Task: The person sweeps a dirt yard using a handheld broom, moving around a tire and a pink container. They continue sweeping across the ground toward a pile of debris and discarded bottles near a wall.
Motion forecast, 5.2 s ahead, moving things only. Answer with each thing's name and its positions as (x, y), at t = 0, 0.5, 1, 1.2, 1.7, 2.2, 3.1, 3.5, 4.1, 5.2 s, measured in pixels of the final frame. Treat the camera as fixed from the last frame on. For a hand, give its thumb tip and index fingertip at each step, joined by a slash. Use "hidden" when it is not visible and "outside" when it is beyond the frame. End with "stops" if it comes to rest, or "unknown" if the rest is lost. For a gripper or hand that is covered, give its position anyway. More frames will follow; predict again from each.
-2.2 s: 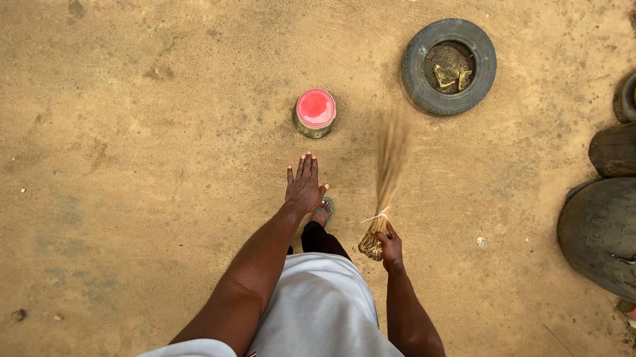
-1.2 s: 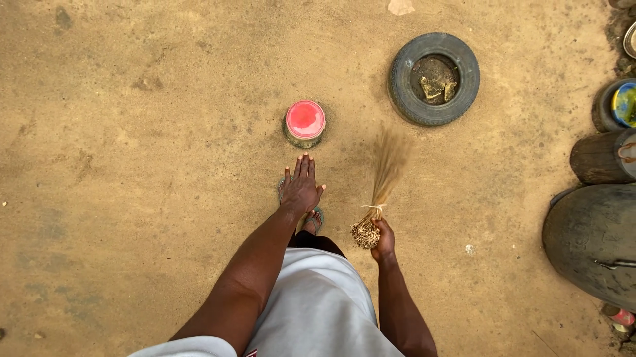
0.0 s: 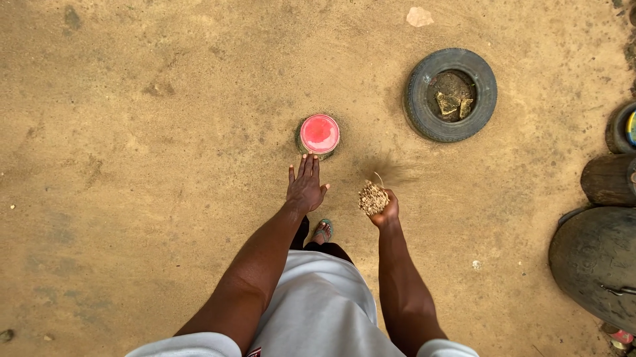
straw hand broom: (374, 192) (396, 166) (376, 144) (356, 125) (405, 126) (325, 139) (312, 151) (358, 123) (320, 178) (324, 186)
left hand: (328, 184)/(314, 156) (327, 180)/(313, 152) (329, 178)/(312, 150) (326, 174)/(308, 147) (326, 177)/(308, 151) (323, 177)/(304, 147) (321, 178)/(302, 145) (311, 178)/(300, 146) (325, 171)/(304, 147) (326, 173)/(306, 150)
right hand: (384, 191)/(374, 186) (409, 190)/(401, 183) (397, 146)/(378, 137) (378, 127)/(361, 121) (421, 134)/(406, 126) (350, 137)/(338, 139) (330, 159)/(325, 164) (376, 161)/(375, 144) (334, 198)/(330, 183) (340, 206)/(334, 194)

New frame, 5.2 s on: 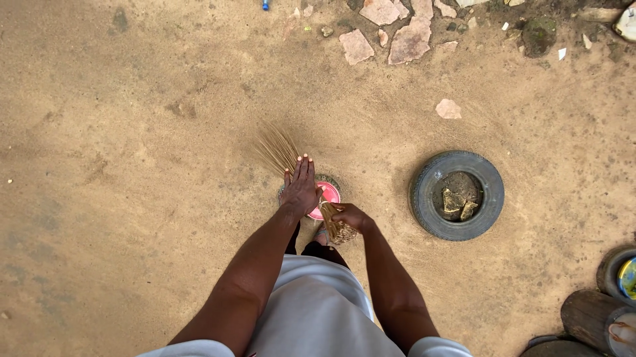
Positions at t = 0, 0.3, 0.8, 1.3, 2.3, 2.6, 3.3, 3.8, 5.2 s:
straw hand broom: (320, 196) (364, 173) (328, 202) (380, 172) (390, 177) (346, 193) (387, 184) (315, 201) (375, 176)
right hand: (332, 220)/(329, 205) (368, 213)/(375, 195) (331, 220)/(329, 216) (375, 205)/(380, 192) (384, 209)/(389, 199) (345, 211)/(341, 212) (379, 209)/(380, 202) (324, 214)/(323, 203) (378, 213)/(380, 198)

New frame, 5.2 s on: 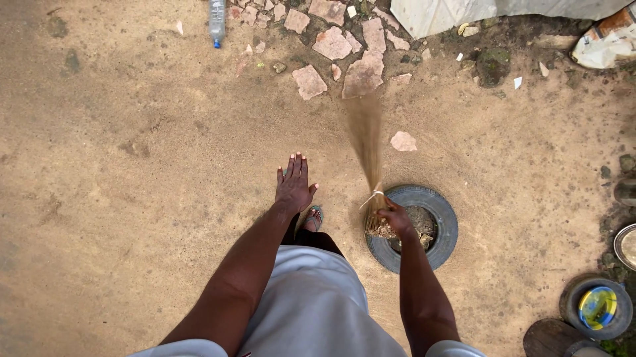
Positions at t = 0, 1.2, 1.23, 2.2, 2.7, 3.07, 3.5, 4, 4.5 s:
straw hand broom: (373, 177) (383, 190) (377, 193) (366, 192) (328, 171) (397, 155) (343, 174) (398, 113) (359, 157)
left hand: (318, 184)/(302, 156) (320, 185)/(306, 158) (321, 185)/(306, 159) (324, 185)/(309, 158) (326, 182)/(308, 156) (333, 175)/(313, 152) (342, 163)/(318, 144) (347, 150)/(318, 136) (348, 144)/(320, 133)
right hand: (374, 214)/(378, 198) (373, 214)/(377, 211) (370, 218)/(371, 217) (358, 215)/(359, 217) (350, 213)/(350, 188) (389, 184)/(402, 172) (363, 195)/(356, 181) (404, 148)/(407, 133) (374, 169)/(368, 163)

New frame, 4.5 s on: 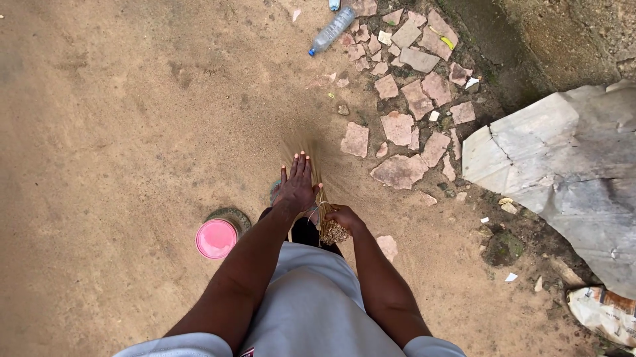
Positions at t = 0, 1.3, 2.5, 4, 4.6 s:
straw hand broom: (323, 198) (344, 168) (382, 159) (379, 128) (393, 84)
left hand: (321, 184)/(307, 157) (327, 177)/(311, 151) (338, 168)/(318, 146) (351, 144)/(322, 135) (351, 132)/(320, 127)
right hand: (326, 218)/(326, 209) (358, 209)/(359, 189) (373, 196)/(383, 181) (389, 141)/(386, 142) (412, 119)/(406, 102)

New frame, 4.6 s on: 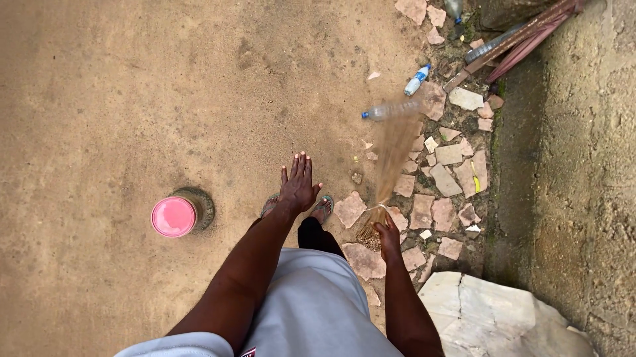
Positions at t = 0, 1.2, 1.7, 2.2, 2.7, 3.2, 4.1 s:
straw hand broom: (386, 188) (424, 176) (348, 171) (381, 158) (344, 153) (345, 157) (389, 135)
left hand: (321, 183)/(307, 157) (334, 177)/(313, 157) (330, 176)/(308, 157) (333, 173)/(310, 156) (339, 170)/(313, 157) (346, 165)/(317, 158) (364, 168)/(334, 169)
right hand: (371, 224)/(381, 209) (402, 199)/(410, 195) (362, 193)/(366, 185) (377, 183)/(387, 175) (369, 189)/(369, 167) (379, 184)/(371, 166) (420, 161)/(411, 140)

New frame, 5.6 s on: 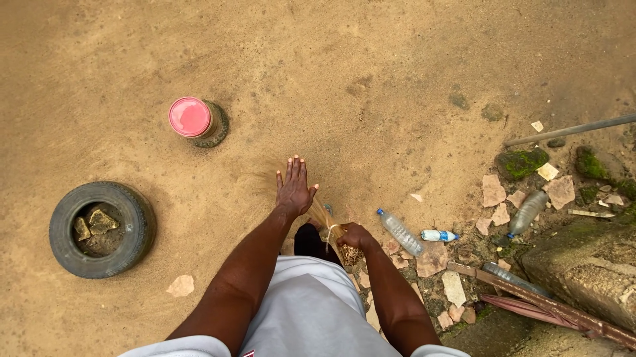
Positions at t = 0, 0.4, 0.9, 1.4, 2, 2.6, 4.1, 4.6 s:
straw hand broom: (320, 216) (379, 189) (307, 210) (373, 175) (307, 215) (361, 162) (326, 186) (362, 137)
left hand: (319, 184)/(301, 160) (319, 184)/(304, 159) (319, 174)/(301, 150) (319, 174)/(300, 152) (321, 172)/(301, 149) (320, 167)/(298, 146) (319, 152)/(293, 136) (318, 150)/(292, 136)
right hand: (339, 246)/(339, 229) (362, 223)/(381, 210) (313, 219)/(317, 204) (356, 207)/(366, 204) (310, 222)/(315, 209) (347, 198)/(359, 188) (332, 195)/(335, 185) (349, 168)/(357, 163)

